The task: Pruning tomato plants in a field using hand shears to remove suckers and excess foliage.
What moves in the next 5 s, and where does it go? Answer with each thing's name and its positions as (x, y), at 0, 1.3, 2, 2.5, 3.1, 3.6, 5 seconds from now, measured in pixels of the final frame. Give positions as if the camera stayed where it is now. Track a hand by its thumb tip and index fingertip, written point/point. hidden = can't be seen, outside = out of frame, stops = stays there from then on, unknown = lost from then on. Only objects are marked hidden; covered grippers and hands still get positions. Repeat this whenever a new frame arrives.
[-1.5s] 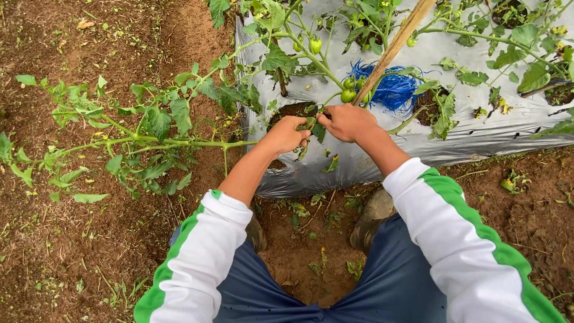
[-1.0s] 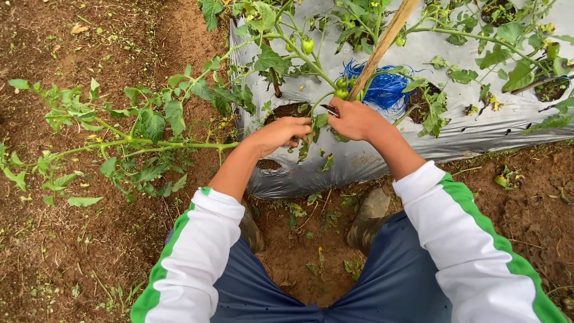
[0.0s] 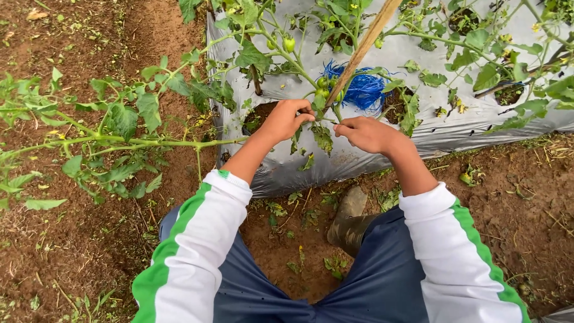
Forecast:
red-handled hand shears: hidden (348, 134) (329, 118) hidden hidden hidden hidden
right hand: (337, 126)/(337, 136) (322, 116)/(333, 135) (318, 114)/(325, 129) (318, 121)/(328, 134) (310, 122)/(316, 123) (310, 121)/(328, 129) (313, 122)/(329, 137)

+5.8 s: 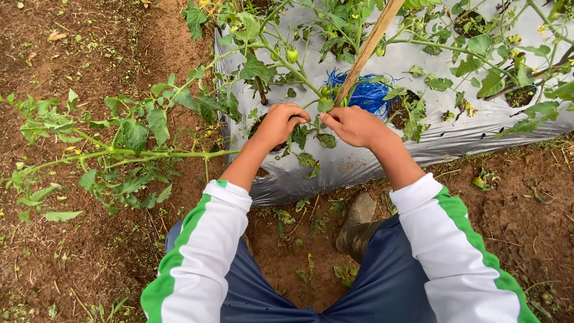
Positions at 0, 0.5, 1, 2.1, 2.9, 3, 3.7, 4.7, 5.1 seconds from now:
thin green tomato leaf stalk: (306, 107) (309, 110) (308, 110) (307, 110) (302, 109) (300, 110) (304, 108) (284, 122) (289, 120)
left hand: (305, 117)/(310, 117) (304, 110)/(308, 112) (304, 112)/(307, 117) (303, 111)/(306, 111) (300, 105)/(303, 105) (297, 102)/(301, 101) (297, 99)/(298, 96) (263, 119)/(267, 120) (277, 140)/(277, 124)
right hand: (320, 113)/(326, 125) (310, 121)/(315, 136) (303, 118)/(310, 134) (301, 119)/(312, 127) (299, 126)/(310, 134) (300, 127)/(312, 134) (300, 113)/(312, 123) (325, 149)/(331, 149) (324, 142)/(326, 136)

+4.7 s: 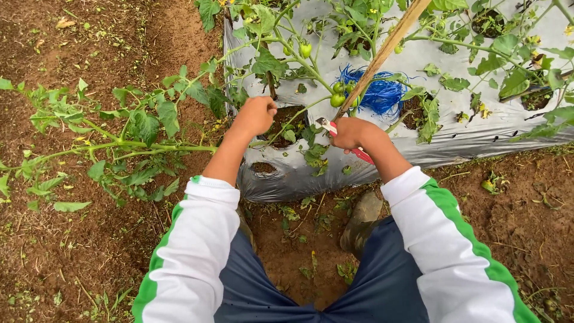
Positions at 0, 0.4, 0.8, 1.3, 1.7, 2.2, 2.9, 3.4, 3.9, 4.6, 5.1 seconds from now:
red-handled hand shears: (343, 140) (339, 137) (336, 121) (335, 118) (334, 116) (334, 116) hidden hidden hidden (343, 160) (330, 151)
thin green tomato leaf stalk: (294, 118) (299, 115) (298, 114) (300, 112) (321, 102) (322, 102) (321, 103) (322, 105) (321, 106) (306, 152) (307, 180)
left hand: (273, 113)/(277, 114) (285, 135)/(286, 119) (281, 131)/(282, 129) (289, 132)/(290, 111) (320, 107)/(318, 105) (320, 103)/(318, 107) (321, 105)/(320, 105) (319, 110)/(319, 108) (317, 110)/(321, 111) (308, 121)/(304, 123) (305, 152)/(302, 146)
right hand: (335, 146)/(340, 147) (335, 139)/(337, 133) (333, 139)/(340, 130) (334, 128)/(332, 97) (330, 134)/(329, 103) (330, 132)/(331, 102) (328, 129)/(332, 99) (327, 128)/(331, 101) (328, 137)/(330, 101) (348, 171)/(349, 162) (335, 166)/(345, 163)

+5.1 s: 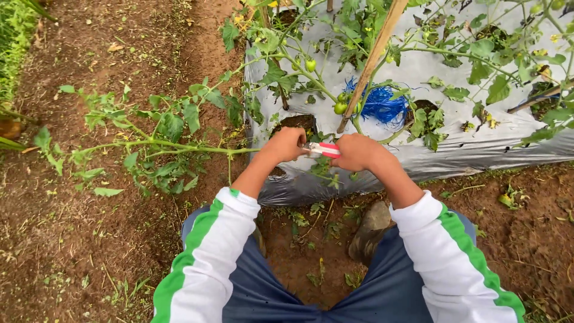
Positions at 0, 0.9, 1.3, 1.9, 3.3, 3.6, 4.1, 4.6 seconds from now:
red-handled hand shears: (328, 150) (340, 135) (330, 148) (319, 142) hidden hidden hidden hidden
thin green tomato leaf stalk: (314, 184) (315, 233) stops
leafy tomato branch: hidden (298, 75) hidden hidden (305, 114) (304, 116) stops
left hand: (305, 151)/(303, 145) (290, 95)/(291, 99) (267, 176)/(261, 167) (240, 107)/(243, 84) (295, 127)/(291, 114) stops
right hand: (331, 163)/(343, 161) (341, 149)/(348, 150) (331, 159)/(343, 159) (307, 145)/(316, 147) (310, 117)/(311, 102) (307, 114)/(307, 103) (301, 112)/(302, 108) (310, 124)/(309, 115)

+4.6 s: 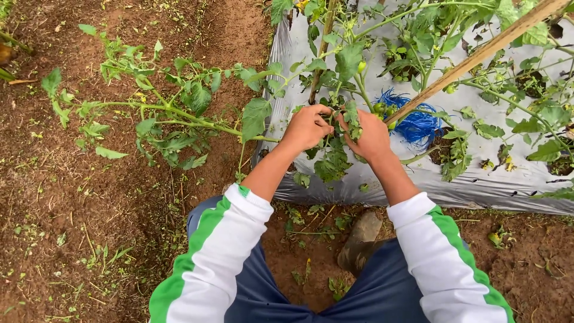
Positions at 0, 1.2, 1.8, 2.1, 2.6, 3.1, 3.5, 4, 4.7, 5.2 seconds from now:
red-handled hand shears: hidden (366, 128) (365, 129) (373, 139) (368, 129) (375, 123) (381, 140) (377, 138) (362, 124) (358, 123)
leafy tomato branch: (343, 122) (340, 116) (338, 115) (336, 113) (334, 117) (330, 127) (343, 133) (349, 131) (359, 127) (358, 128)
left hand: (332, 129)/(330, 113) (334, 134)/(334, 111) (334, 135)/(334, 112) (331, 135)/(331, 112) (330, 133)/(331, 112) (326, 125)/(326, 113) (330, 116)/(338, 108) (340, 107)/(341, 98) (349, 114)/(339, 99) (348, 116)/(341, 100)
right hand: (345, 129)/(346, 119) (343, 93)/(346, 106) (344, 88)/(344, 110) (343, 92)/(350, 116) (335, 117)/(345, 118) (359, 127)/(368, 123) (365, 128)/(361, 130) (371, 141)/(366, 133) (359, 140)/(356, 119) (358, 138)/(354, 119)

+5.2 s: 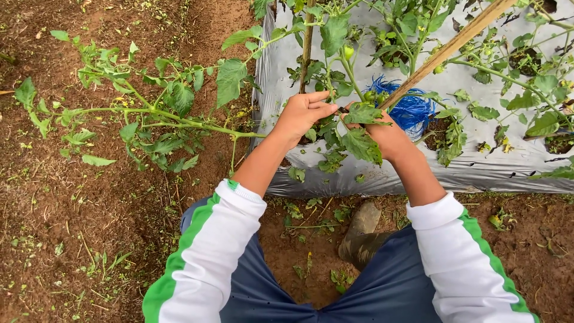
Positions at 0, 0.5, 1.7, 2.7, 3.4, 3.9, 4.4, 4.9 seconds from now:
leafy tomato branch: (346, 118) (346, 118) (354, 116) (345, 119) (352, 105) stops
left hand: (335, 107)/(329, 91) (335, 106)/(328, 92) (319, 87)/(327, 80) (326, 107)/(334, 103) (323, 100)/(327, 97) (326, 105)/(328, 105) stops
right hand: (348, 129)/(343, 109) (354, 123)/(350, 118) (346, 121)/(359, 127) (339, 123)/(356, 133) (352, 114)/(352, 120) (353, 114)/(359, 130) (355, 107)/(361, 126) (355, 107)/(360, 127)

